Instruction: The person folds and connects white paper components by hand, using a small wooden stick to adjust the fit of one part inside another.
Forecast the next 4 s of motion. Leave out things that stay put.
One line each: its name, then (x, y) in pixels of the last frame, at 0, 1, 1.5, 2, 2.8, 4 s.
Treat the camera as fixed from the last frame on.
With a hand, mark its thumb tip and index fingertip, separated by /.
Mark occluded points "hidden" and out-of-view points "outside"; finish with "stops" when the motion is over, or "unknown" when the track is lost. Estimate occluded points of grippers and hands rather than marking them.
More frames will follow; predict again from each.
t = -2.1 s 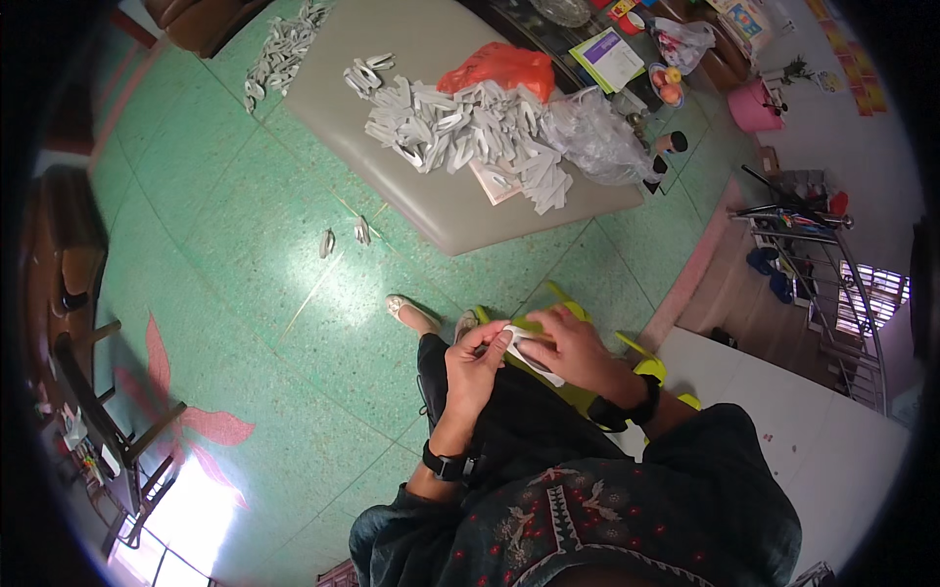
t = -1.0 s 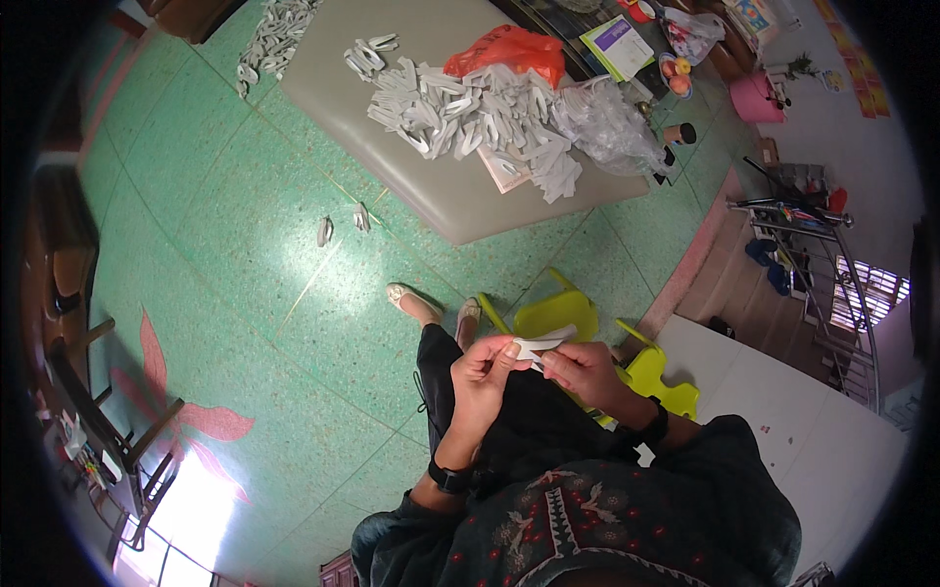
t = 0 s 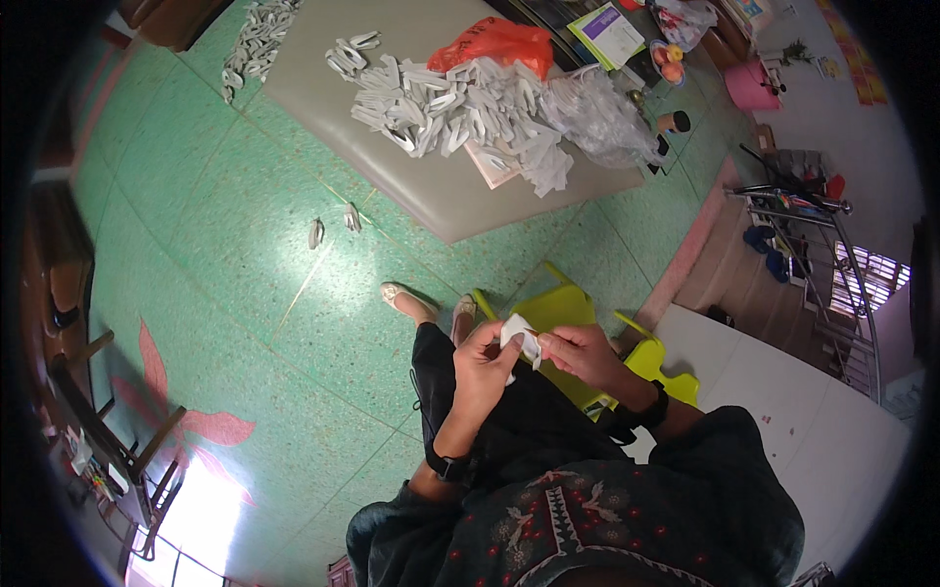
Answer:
white folded paper piece: (520, 339) (519, 348) (512, 353) (518, 355) (514, 342) (509, 363)
left hand: (519, 336)/(518, 327) (498, 331)/(503, 328) (506, 340)/(506, 323) (494, 330)/(501, 331) (520, 340)/(517, 325) (492, 326)/(501, 333)
right hand: (545, 337)/(546, 355) (532, 350)/(540, 354) (528, 346)/(540, 359) (530, 351)/(542, 353) (534, 350)/(541, 360) (523, 350)/(542, 352)

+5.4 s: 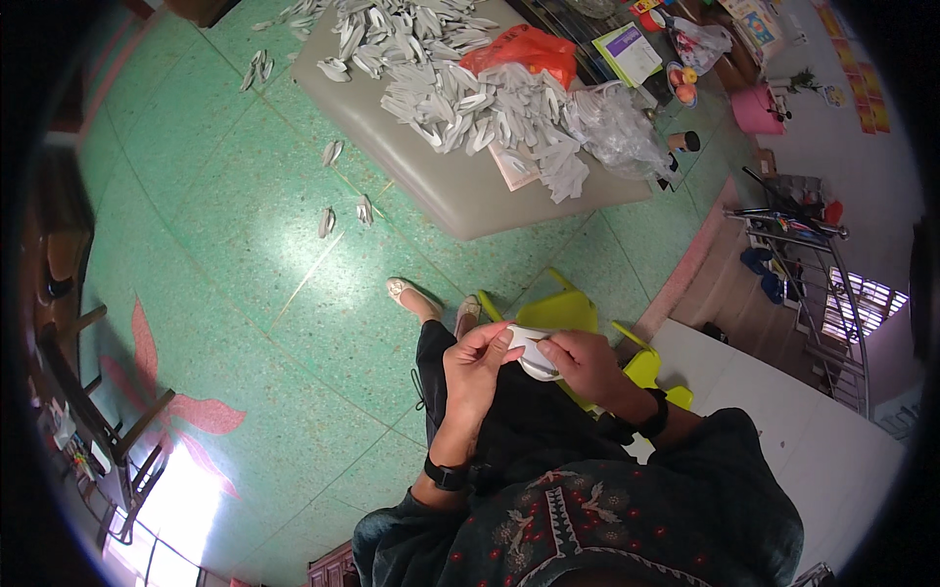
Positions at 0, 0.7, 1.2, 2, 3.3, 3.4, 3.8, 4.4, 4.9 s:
white folded paper piece: (532, 352) (542, 334) (556, 324) (555, 324) (557, 352) (550, 351) (548, 360) (563, 369) (552, 369)
small wooden stick: hidden (550, 333) (554, 331) (555, 332) hidden hidden (590, 330) (595, 316) (583, 362)
left hand: (505, 330)/(512, 321) (514, 321)/(524, 316) (532, 318)/(536, 311) (529, 312)/(533, 308) (551, 343)/(542, 340) (545, 342)/(540, 334) (542, 348)/(540, 340) (535, 341)/(543, 338) (537, 346)/(538, 344)
right hand: (542, 345)/(549, 347) (555, 341)/(562, 335) (562, 338)/(558, 352) (566, 329)/(566, 353) (560, 350)/(576, 332) (558, 352)/(574, 331) (557, 353)/(556, 341) (560, 335)/(557, 340) (568, 361)/(566, 345)

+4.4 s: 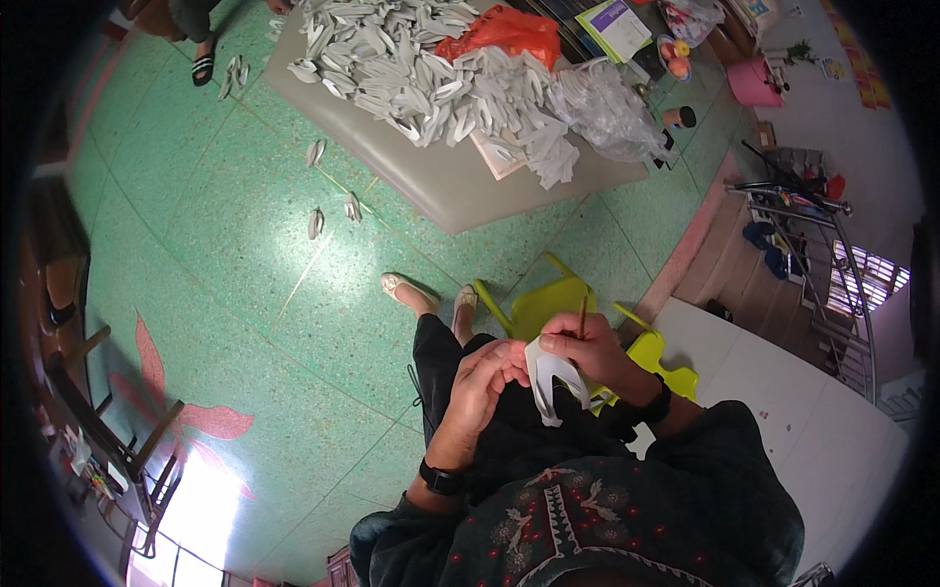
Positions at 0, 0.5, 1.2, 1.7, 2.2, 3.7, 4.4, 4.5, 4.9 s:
white folded paper piece: (549, 376) (537, 376) (535, 377) (524, 380) (526, 409) (521, 409) (527, 394) (526, 396) (517, 401)
small wooden stick: (582, 318) (570, 367) (573, 362) (575, 358) (581, 381) hidden hidden hidden (568, 344)
left hand: (517, 349)/(527, 344) (520, 353)/(522, 351) (502, 355)/(504, 358) (490, 360)/(495, 362) (495, 395)/(498, 387) (497, 395)/(499, 388) (514, 374)/(514, 365) (515, 371)/(515, 364) (524, 367)/(519, 364)
right hand: (545, 341)/(542, 345) (555, 366)/(552, 350) (565, 352)/(564, 344) (544, 356)/(542, 349) (551, 389)/(543, 378) (542, 393)/(542, 374) (544, 372)/(550, 364) (543, 369)/(549, 362) (538, 360)/(548, 357)

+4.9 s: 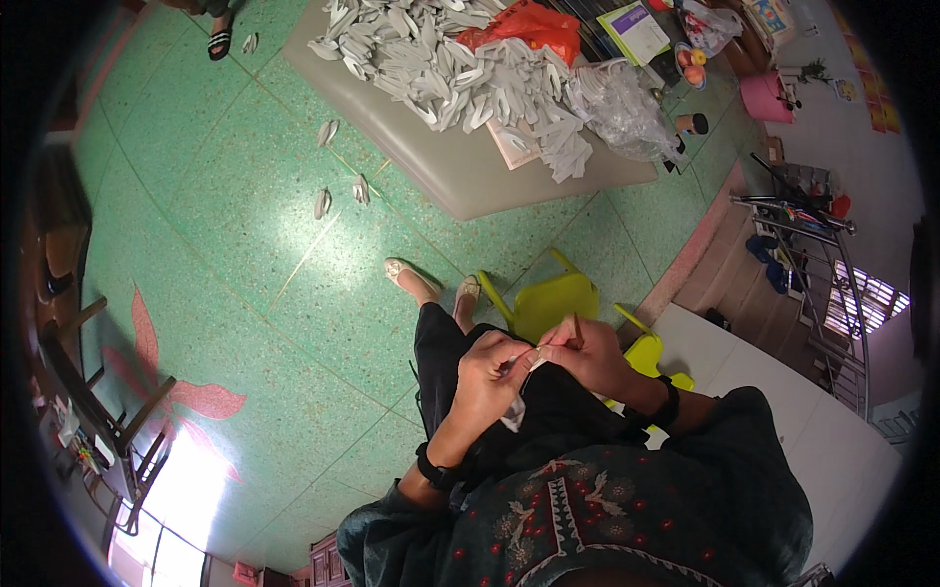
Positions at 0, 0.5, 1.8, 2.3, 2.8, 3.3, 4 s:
white folded paper piece: (523, 387) (534, 380) (544, 350) (534, 358) (534, 365) (533, 369) (534, 378)
small wooden stick: (577, 332) (568, 341) (608, 323) hidden hidden hidden hidden
left hand: (532, 352)/(527, 349) (529, 357)/(521, 356) (503, 349)/(507, 326) (526, 355)/(521, 345) (521, 354)/(516, 346) (523, 360)/(519, 349) (520, 366)/(516, 353)
right hand: (546, 346)/(556, 343) (561, 350)/(554, 339) (566, 324)/(563, 329) (548, 344)/(539, 340) (543, 341)/(538, 336) (548, 353)/(544, 344) (546, 358)/(543, 349)

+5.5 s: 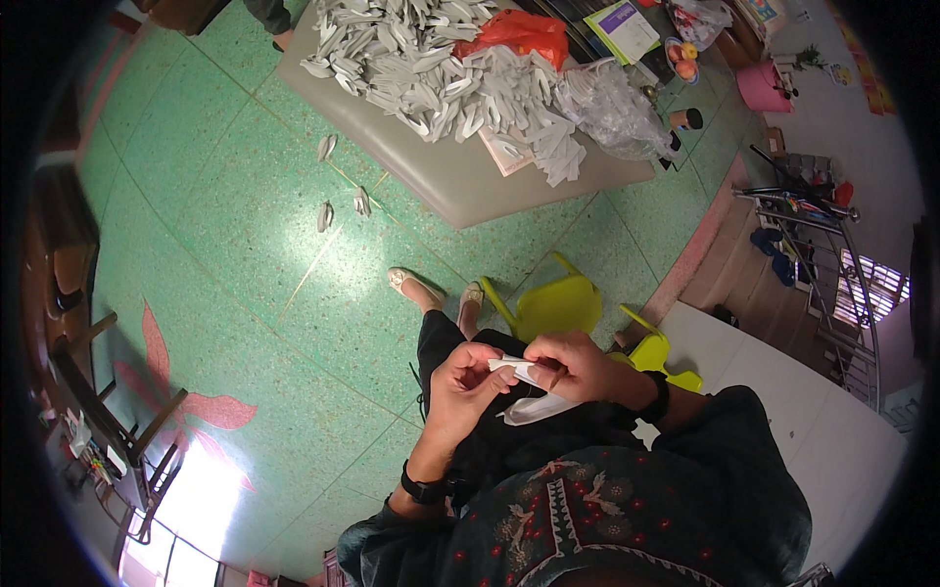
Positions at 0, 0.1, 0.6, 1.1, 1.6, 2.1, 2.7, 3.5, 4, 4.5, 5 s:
white folded paper piece: (533, 390) (535, 390) (531, 390) (530, 381) (532, 358) (527, 361) (513, 343) (510, 356) (526, 341) (515, 351) (517, 349)
small wooden stick: (555, 382) (560, 383) (552, 384) (551, 350) (549, 319) (555, 312) (554, 335) (552, 367) (567, 326) hidden hidden
left hand: (508, 370)/(501, 351) (509, 369)/(503, 354) (499, 359)/(495, 353) (495, 349)/(496, 329) (502, 357)/(504, 353) (509, 345)/(508, 351) (502, 336)/(511, 327) (506, 353)/(508, 339) (526, 355)/(518, 346) (510, 354)/(505, 351) (510, 350)/(505, 353)
right hand: (535, 368)/(535, 361) (532, 369)/(534, 362) (525, 371)/(519, 358) (532, 367)/(531, 359) (539, 325)/(539, 326) (527, 332)/(525, 344) (534, 346)/(531, 340) (535, 352)/(524, 345) (531, 339)/(535, 338) (526, 345)/(534, 343) (523, 345)/(536, 341)

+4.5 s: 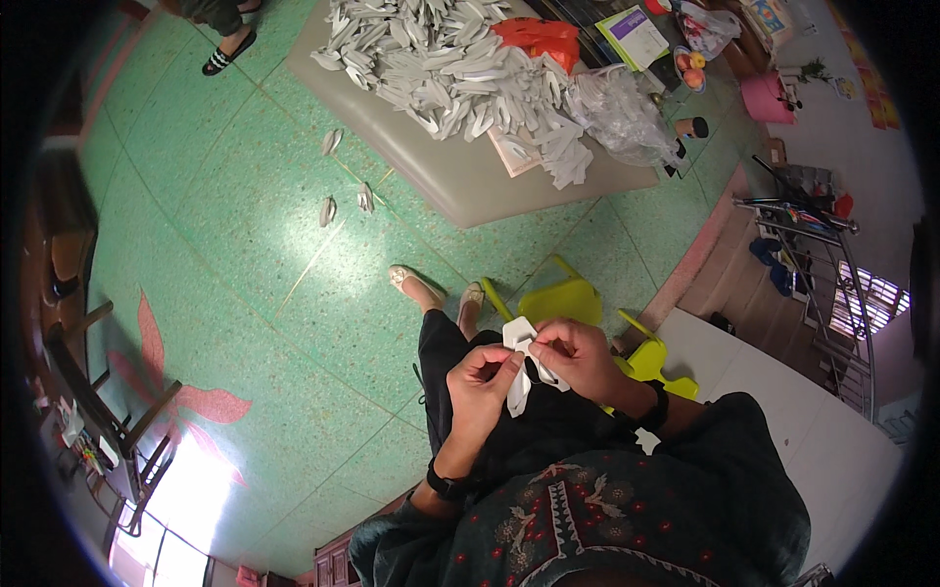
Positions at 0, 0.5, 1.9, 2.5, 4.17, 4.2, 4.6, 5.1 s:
white folded paper piece: (523, 352) (524, 351) (523, 346) (522, 340) (510, 357) (502, 355) (393, 269) (359, 217)
small wooden stick: hidden hidden (557, 322) (581, 320) (624, 349) (615, 344) (588, 279) (572, 219)
left hand: (518, 355)/(513, 353) (518, 351)/(512, 354) (524, 337)/(529, 330) (532, 329)/(536, 326) (524, 325)/(539, 327) (524, 334)/(536, 330) (425, 267)/(436, 259) (400, 216)/(412, 205)
right hand: (534, 347)/(541, 345) (530, 346)/(543, 343) (537, 350)/(539, 359) (566, 359)/(560, 366) (579, 375)/(592, 365) (570, 370)/(584, 358) (490, 331)/(476, 266) (457, 269)/(444, 227)

